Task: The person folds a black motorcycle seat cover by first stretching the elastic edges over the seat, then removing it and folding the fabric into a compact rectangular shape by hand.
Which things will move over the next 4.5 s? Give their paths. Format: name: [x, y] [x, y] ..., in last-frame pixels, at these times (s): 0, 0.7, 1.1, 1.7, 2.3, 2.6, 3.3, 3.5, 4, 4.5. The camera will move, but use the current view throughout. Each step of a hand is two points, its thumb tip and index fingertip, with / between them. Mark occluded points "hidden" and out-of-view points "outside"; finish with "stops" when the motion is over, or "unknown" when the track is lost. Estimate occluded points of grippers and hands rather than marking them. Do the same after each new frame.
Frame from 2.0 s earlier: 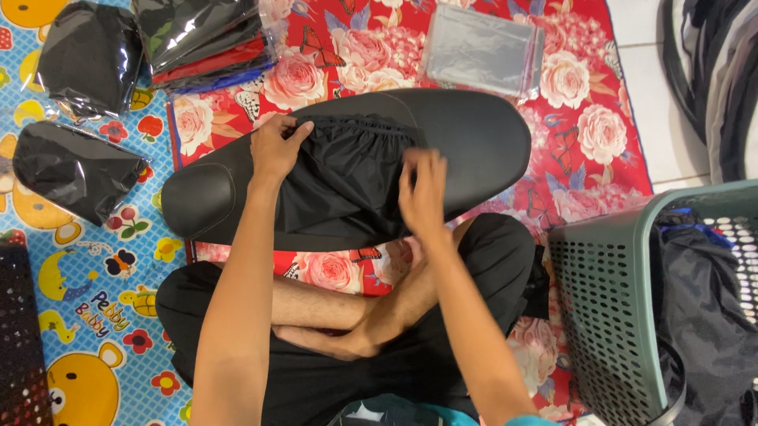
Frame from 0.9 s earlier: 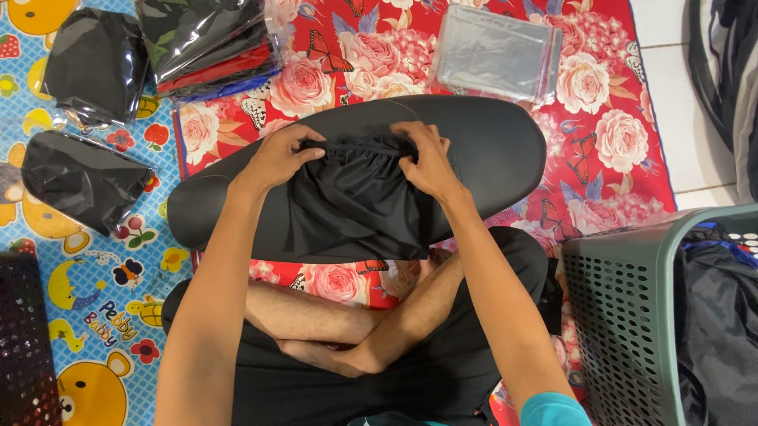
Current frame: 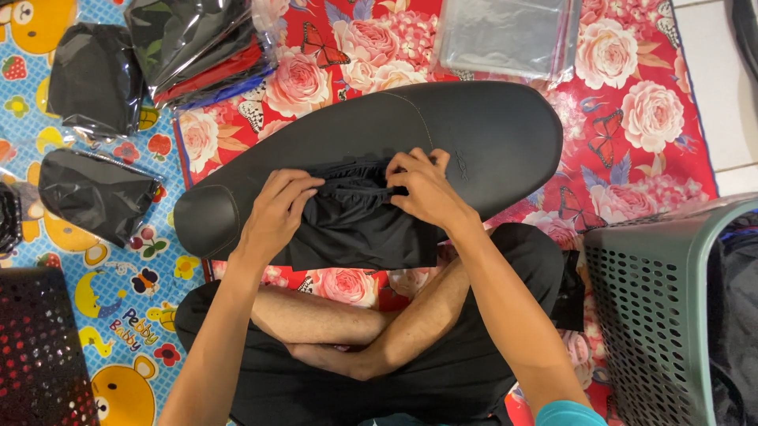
black fabric seat cover with elastic edge: [361, 218] [352, 218] [348, 218] [344, 213] [332, 233] [306, 206] [300, 194] [302, 192] [303, 196] [306, 198]
left hand: [311, 189]/[322, 182] [303, 184]/[300, 169] [301, 176]/[288, 162] [291, 170]/[280, 162] [264, 198]/[252, 190] [230, 224]/[231, 219] [299, 253]/[263, 253] [289, 250]/[265, 246] [280, 253]/[275, 245] [286, 256]/[286, 248]
right hand: [391, 195]/[390, 192] [379, 170]/[386, 175] [375, 179]/[383, 166] [333, 288]/[320, 248] [292, 281]/[317, 220] [333, 270]/[297, 222] [308, 251]/[318, 220] [285, 234]/[282, 204] [286, 234]/[287, 206] [273, 223]/[266, 198]

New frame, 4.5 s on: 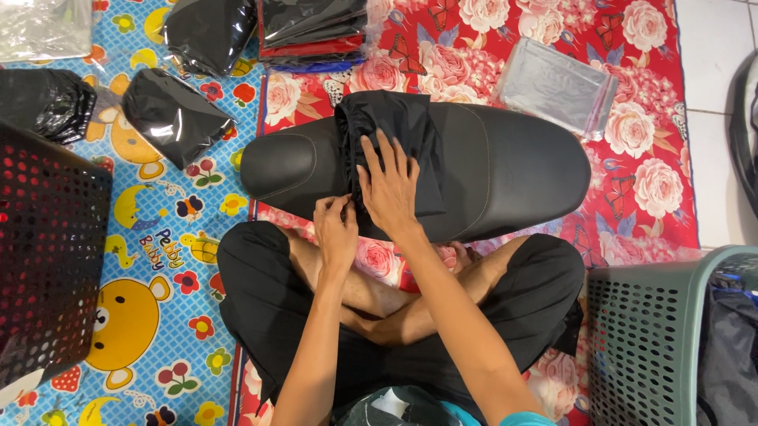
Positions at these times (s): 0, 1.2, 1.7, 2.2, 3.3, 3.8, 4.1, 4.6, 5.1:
black fabric seat cover with elastic edge: [388, 154] [393, 154] [394, 155] [391, 156] [364, 184] [370, 185] [363, 190] [370, 193] [429, 185]
left hand: [349, 203]/[349, 197] [352, 160]/[355, 156] [354, 185]/[344, 183] [355, 207]/[346, 205] [301, 200]/[296, 200] [336, 204]/[320, 197] [333, 209]/[316, 208] [333, 179]/[313, 177] [397, 150]/[364, 143]
right hand: [359, 164]/[362, 141] [366, 165]/[365, 141] [359, 166]/[361, 140] [354, 168]/[358, 141] [332, 207]/[327, 164] [361, 161]/[359, 133] [358, 141]/[381, 115] [381, 152]/[391, 134] [461, 156]/[476, 153]

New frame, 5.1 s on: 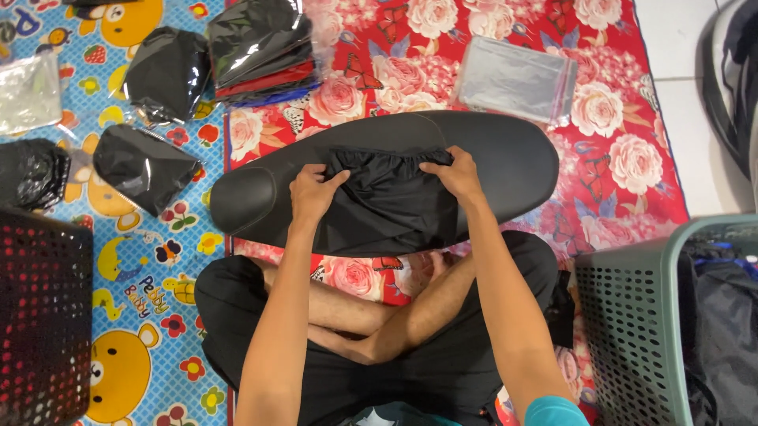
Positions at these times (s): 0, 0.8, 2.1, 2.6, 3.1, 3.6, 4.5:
black fabric seat cover with elastic edge: [388, 199] [402, 193] [397, 196] [393, 197] [403, 203] [393, 204] [425, 182]
left hand: [348, 170]/[319, 167] [414, 189]/[406, 162] [375, 173]/[374, 158] [375, 154]/[341, 139] [392, 157]/[364, 146] [383, 188]/[361, 179] [386, 194]/[386, 171]
right hand: [415, 166]/[432, 160] [435, 160]/[455, 152] [429, 184]/[442, 153] [430, 190]/[443, 158] [431, 193]/[445, 160] [409, 192]/[428, 170] [448, 199]/[459, 198]

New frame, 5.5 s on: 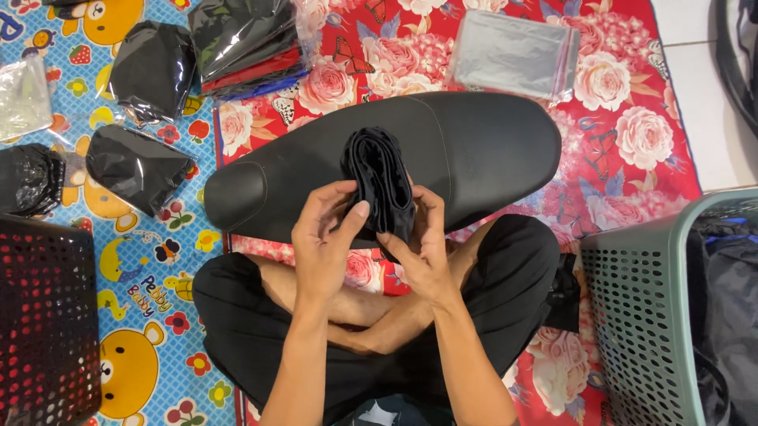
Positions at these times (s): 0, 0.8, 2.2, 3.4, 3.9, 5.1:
black fabric seat cover with elastic edge: [378, 183] [373, 201] [368, 191] [358, 209] [371, 233] [334, 203]
left hand: [369, 205]/[355, 183] [348, 213]/[349, 204] [369, 231]/[359, 205] [367, 244]/[386, 221] [368, 283]/[337, 234] [300, 222]/[294, 208]
right hand: [378, 234]/[409, 189] [365, 248]/[428, 195] [383, 224]/[378, 211] [368, 237]/[398, 184] [416, 200]/[430, 178] [370, 259]/[377, 219]

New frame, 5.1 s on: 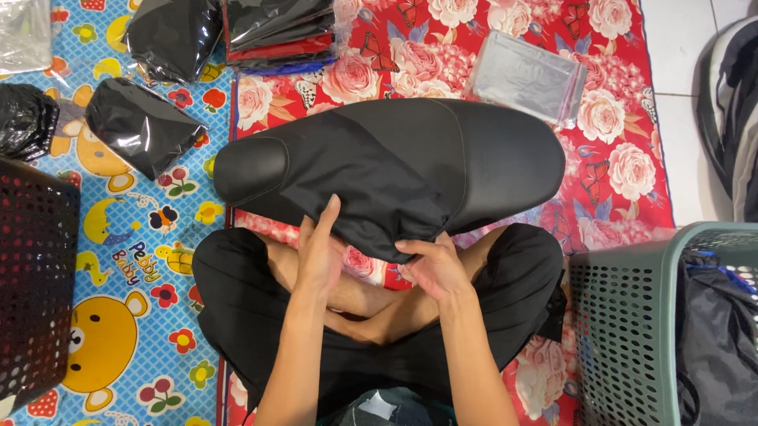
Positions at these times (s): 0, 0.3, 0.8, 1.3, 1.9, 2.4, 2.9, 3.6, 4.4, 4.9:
black fabric seat cover with elastic edge: [365, 189] [380, 191] [382, 192] [379, 215] [406, 217] [410, 185] [420, 172] [400, 153] [407, 155] [394, 158]
left hand: [333, 202]/[322, 190] [348, 188]/[310, 198] [321, 169]/[332, 175] [256, 174]/[311, 163] [337, 197]/[338, 188] [394, 232]/[385, 213] [375, 188]/[381, 188] [366, 170]/[351, 185] [373, 158]/[351, 122] [374, 184]/[364, 142]
right hand: [394, 247]/[402, 211] [435, 208]/[421, 208] [427, 219]/[444, 206] [433, 228]/[446, 213] [448, 227]/[460, 206] [397, 243]/[399, 203] [390, 243]/[378, 198] [370, 215]/[366, 184] [381, 149]/[380, 124] [386, 149]/[391, 122]

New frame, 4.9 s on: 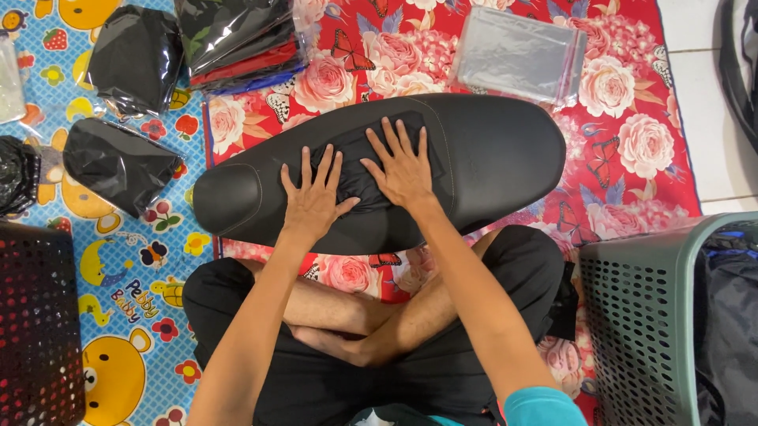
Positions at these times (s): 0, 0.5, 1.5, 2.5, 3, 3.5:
black fabric seat cover with elastic edge: [373, 168] [381, 162] [381, 170] [390, 165] [374, 197] [387, 184]
left hand: [355, 198]/[339, 155] [357, 200]/[338, 158] [349, 173]/[306, 151] [434, 270]/[444, 246] [338, 192]/[320, 181] [332, 176]/[321, 158]
right hand: [363, 160]/[366, 129] [352, 168]/[347, 139] [352, 189]/[352, 163] [429, 199]/[408, 197] [413, 217]/[411, 203] [406, 216]/[417, 189]

